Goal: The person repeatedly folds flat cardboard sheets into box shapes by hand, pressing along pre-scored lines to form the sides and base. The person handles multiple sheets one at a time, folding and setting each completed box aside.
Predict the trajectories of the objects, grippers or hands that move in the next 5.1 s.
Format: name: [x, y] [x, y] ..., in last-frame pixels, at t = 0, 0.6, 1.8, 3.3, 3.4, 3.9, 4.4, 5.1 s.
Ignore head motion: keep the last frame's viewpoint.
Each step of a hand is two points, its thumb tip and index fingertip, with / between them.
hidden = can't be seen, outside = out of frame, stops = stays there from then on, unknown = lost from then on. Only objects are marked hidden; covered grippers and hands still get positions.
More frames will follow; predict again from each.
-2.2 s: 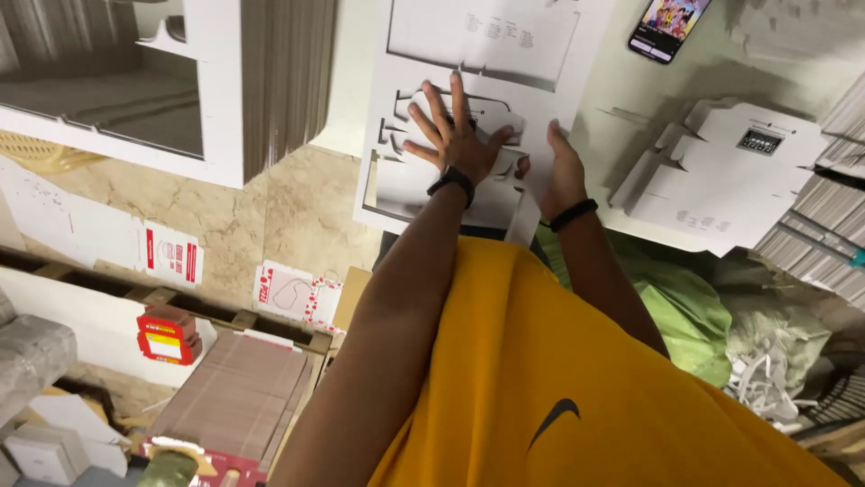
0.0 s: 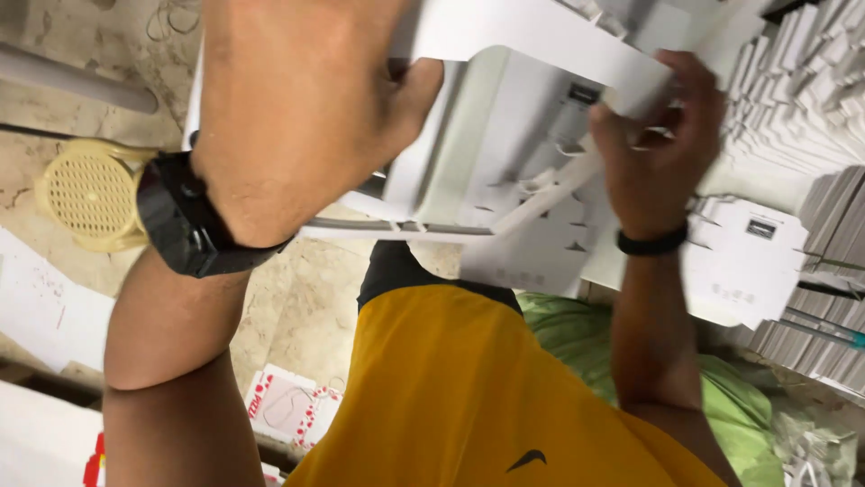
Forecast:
white cardboard frame with cut-out windows: [520, 34] outside [368, 1] [356, 7] stops
bunch of white die-cut box blanks: [530, 248] [530, 248] [530, 248] [530, 248] [530, 248] [530, 248] [535, 251] [766, 351]
right hand: [596, 106]/[663, 61] outside [414, 54]/[453, 17] [395, 43]/[439, 26] [395, 45]/[439, 27] [455, 78]/[509, 39] [538, 273]/[530, 281] [789, 368]/[781, 360]

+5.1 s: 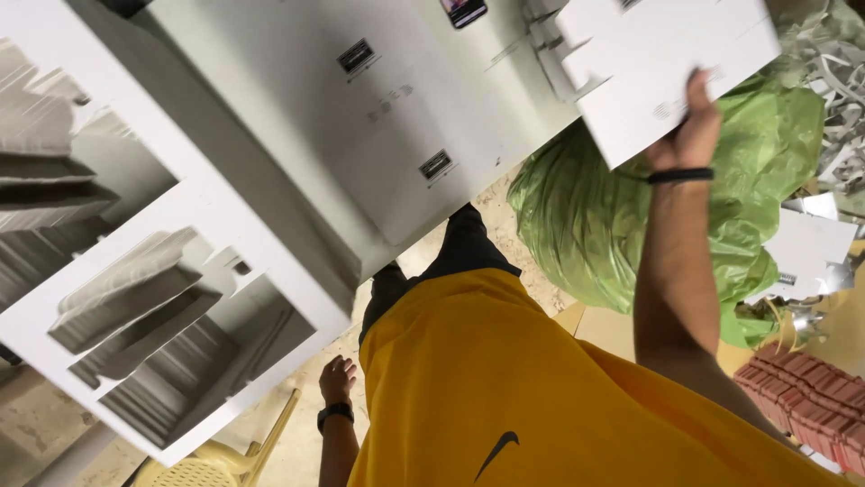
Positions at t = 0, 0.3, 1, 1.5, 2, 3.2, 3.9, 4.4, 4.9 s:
bunch of white die-cut box blanks: [669, 65] outside [609, 0] stops
batch of white printed cardboard sheets: [381, 92] [381, 92] [380, 95] [382, 89] [377, 76] [361, 33] [373, 74] [382, 77] [386, 97]
left hand: [340, 356]/[340, 352] [385, 317]/[378, 317] [396, 239]/[374, 238] [394, 214]/[387, 219] [375, 198]/[372, 204] [324, 89]/[324, 97] [353, 165]/[313, 151] [376, 199]/[355, 205] [430, 246]/[367, 222]
right hand: [693, 66]/[685, 58] outside [509, 137]/[506, 128] [491, 139]/[495, 125] [499, 106]/[484, 63] outside/[414, 6] [471, 48]/[458, 37] [502, 106]/[490, 66] [506, 184]/[503, 124]

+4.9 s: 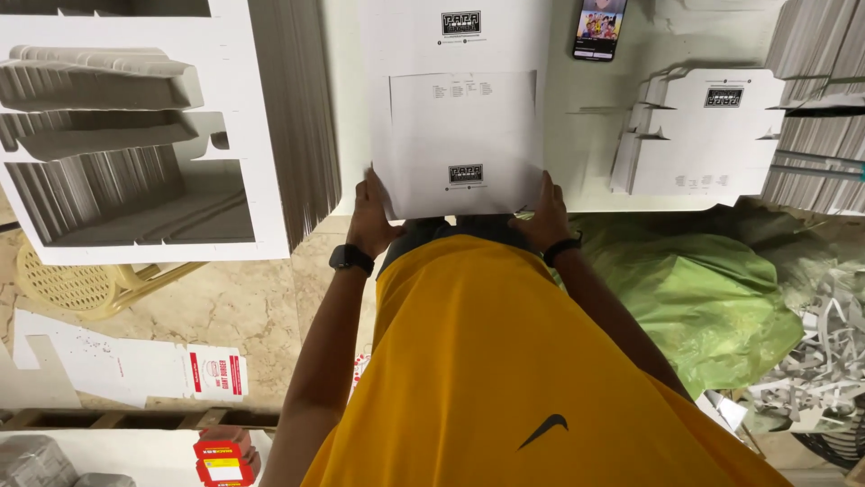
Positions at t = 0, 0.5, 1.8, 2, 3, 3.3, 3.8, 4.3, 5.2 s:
batch of white printed cardboard sheets: [462, 74] [461, 76] [464, 71] [465, 70] [469, 71] [468, 69] [466, 69] [469, 65] [451, 92]
left hand: [406, 229]/[368, 169] [398, 216]/[373, 163] [391, 162]/[364, 135] [395, 153]/[371, 137] [413, 102]/[380, 98] [413, 94]/[384, 103] [405, 103]/[373, 105] [401, 158]/[375, 145] [417, 213]/[413, 225]
right hand: [509, 224]/[545, 173] [515, 217]/[548, 174] [519, 198]/[537, 180] [522, 199]/[541, 178] [426, 133]/[431, 151] [401, 117]/[418, 133] [401, 100]/[411, 119] [432, 150]/[434, 166] [447, 196]/[443, 150]

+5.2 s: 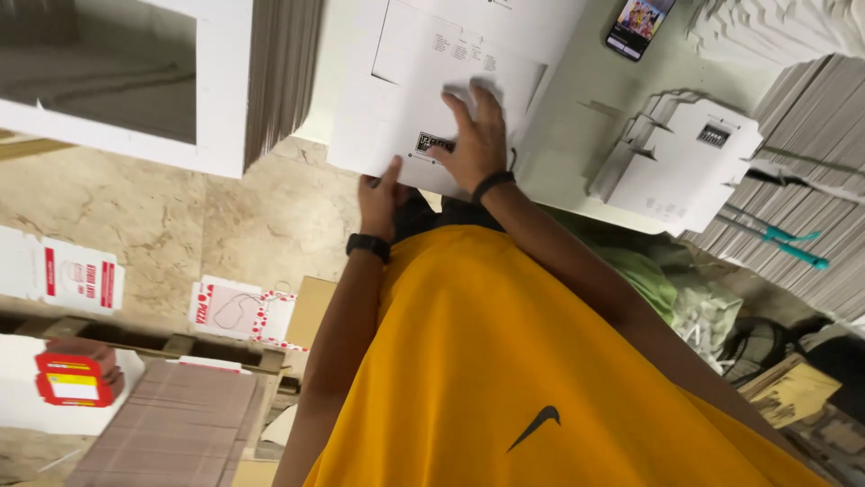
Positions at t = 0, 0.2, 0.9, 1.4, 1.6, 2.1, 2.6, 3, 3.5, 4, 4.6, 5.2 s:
batch of white printed cardboard sheets: [473, 30] [474, 33] [474, 42] [477, 48] [477, 47] [482, 49] [483, 48] [483, 48] [478, 51] [476, 52] [478, 48] [473, 53]
left hand: [394, 159]/[382, 171] [416, 160]/[401, 172] [423, 163]/[405, 183] [364, 163]/[348, 135] [375, 153]/[360, 137] [385, 114]/[369, 108] [412, 94]/[380, 96] [386, 113]/[363, 97] [368, 125]/[358, 109] [368, 133]/[356, 122] [382, 127]/[358, 114] [383, 135]/[363, 127]
right hand: [432, 150]/[446, 96] [425, 167]/[437, 72] [435, 155]/[440, 63] [443, 163]/[446, 96] [434, 129]/[439, 126] [395, 118]/[408, 148] [400, 84]/[403, 126] [410, 97]/[404, 134] [393, 125]/[407, 156] [395, 124]/[406, 149] [397, 117]/[416, 144] [422, 127]/[424, 146]

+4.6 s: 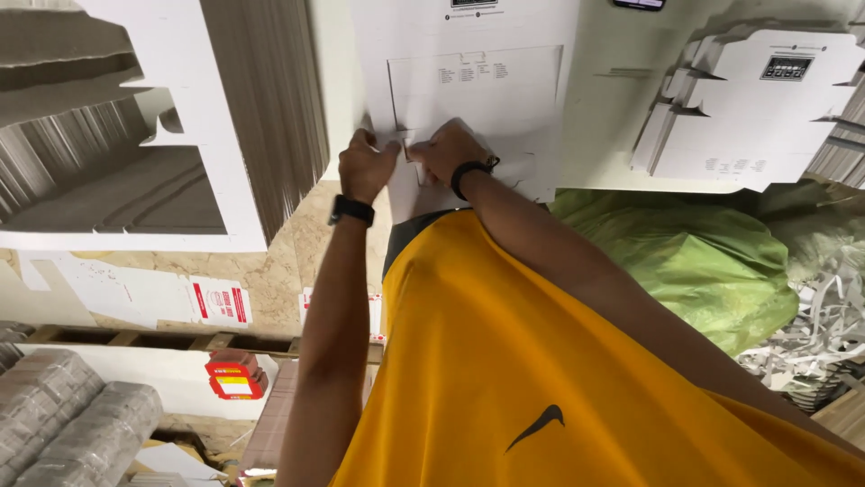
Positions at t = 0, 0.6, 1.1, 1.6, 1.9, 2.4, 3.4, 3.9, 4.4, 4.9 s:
left hand: [402, 151]/[379, 143] [407, 154]/[387, 152] [406, 118]/[380, 136] [409, 139]/[394, 148] [406, 131]/[379, 125] [414, 135]/[385, 130] [415, 134]/[387, 133] [408, 151]/[392, 142] [409, 158]/[400, 162] [423, 164]/[404, 153]
right hand: [404, 149]/[426, 170] [432, 147]/[438, 165] [410, 160]/[431, 161] [418, 154]/[427, 161] [414, 166]/[428, 179] [424, 147]/[433, 174] [418, 116]/[429, 155] [423, 156]/[432, 178] [422, 151]/[430, 165] [427, 165]/[436, 167]

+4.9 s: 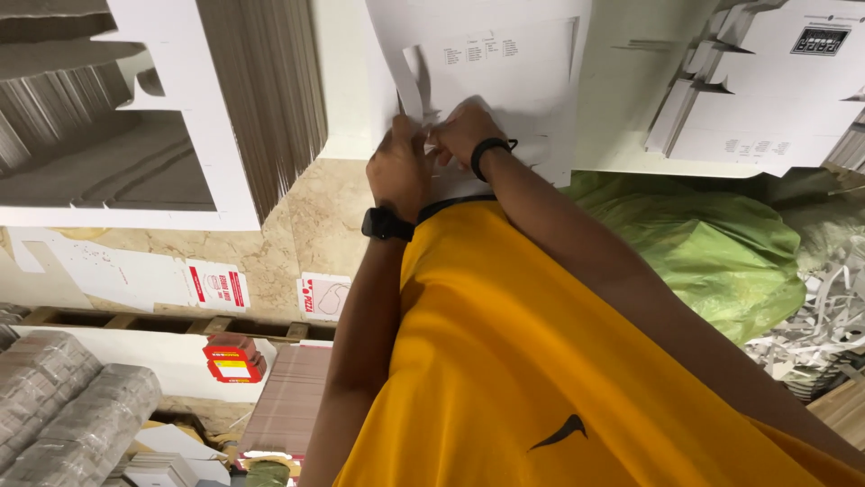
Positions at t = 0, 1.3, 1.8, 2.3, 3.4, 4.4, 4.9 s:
left hand: [427, 139]/[408, 127] [422, 137]/[407, 131] [420, 137]/[405, 149] [408, 134]/[384, 123] [414, 131]/[381, 115] [413, 138]/[374, 116] [414, 130]/[381, 123]

